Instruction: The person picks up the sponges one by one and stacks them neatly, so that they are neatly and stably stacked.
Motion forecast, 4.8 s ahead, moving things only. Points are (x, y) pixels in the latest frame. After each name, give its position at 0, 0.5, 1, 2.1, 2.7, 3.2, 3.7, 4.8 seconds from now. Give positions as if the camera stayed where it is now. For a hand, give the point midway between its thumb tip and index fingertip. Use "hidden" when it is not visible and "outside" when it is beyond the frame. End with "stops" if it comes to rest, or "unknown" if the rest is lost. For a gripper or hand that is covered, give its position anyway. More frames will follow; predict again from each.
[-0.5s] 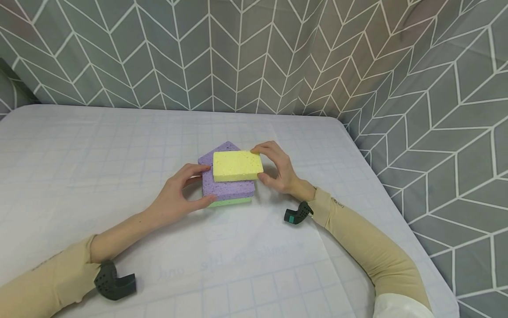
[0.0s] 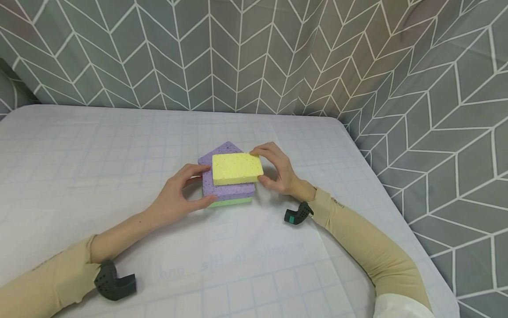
yellow sponge: (237, 168) (236, 169) (235, 170) (233, 175) (231, 176) stops
right hand: (252, 164) (252, 165) (251, 166) (248, 170) (247, 171) (244, 171) (242, 171) (236, 172)

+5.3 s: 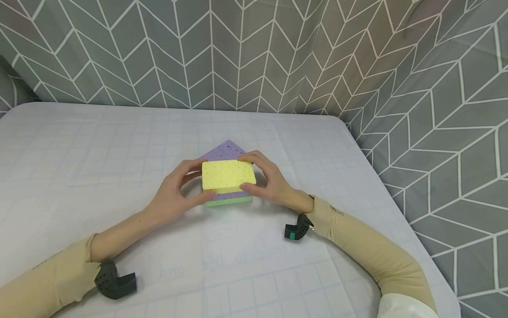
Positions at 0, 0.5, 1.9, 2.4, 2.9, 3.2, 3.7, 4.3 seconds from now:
left hand: (208, 178) (197, 168) (196, 167) (195, 165) (196, 161) stops

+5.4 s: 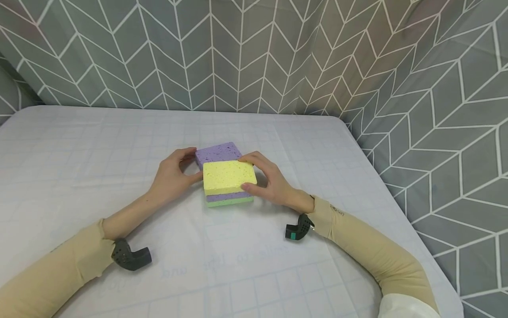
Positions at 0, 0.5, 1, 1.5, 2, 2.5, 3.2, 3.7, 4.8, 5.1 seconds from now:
purple sponge: (219, 155) (219, 155) (219, 152) (217, 151) (216, 148) (215, 147) (214, 146) (213, 145) (215, 148) (216, 150)
left hand: (196, 160) (196, 159) (196, 157) (195, 156) (194, 154) (192, 152) stops

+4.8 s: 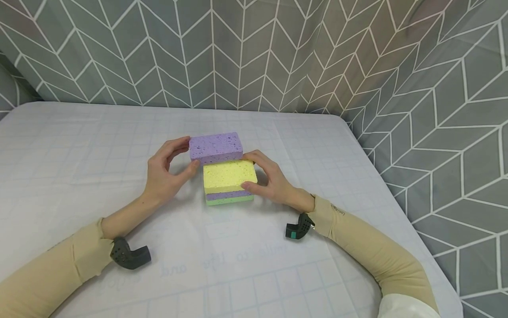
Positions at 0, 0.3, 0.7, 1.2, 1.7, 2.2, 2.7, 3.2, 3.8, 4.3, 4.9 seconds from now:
purple sponge: (216, 148) (217, 149) (218, 150) (219, 155) (222, 158) (225, 163) (229, 167) stops
left hand: (189, 151) (190, 152) (191, 153) (192, 156) (193, 159) (196, 164) (201, 167) stops
right hand: (239, 171) (238, 171) (239, 169) (240, 170) (240, 171) (241, 172) (241, 173) (240, 172) (238, 171) (239, 170) (246, 163)

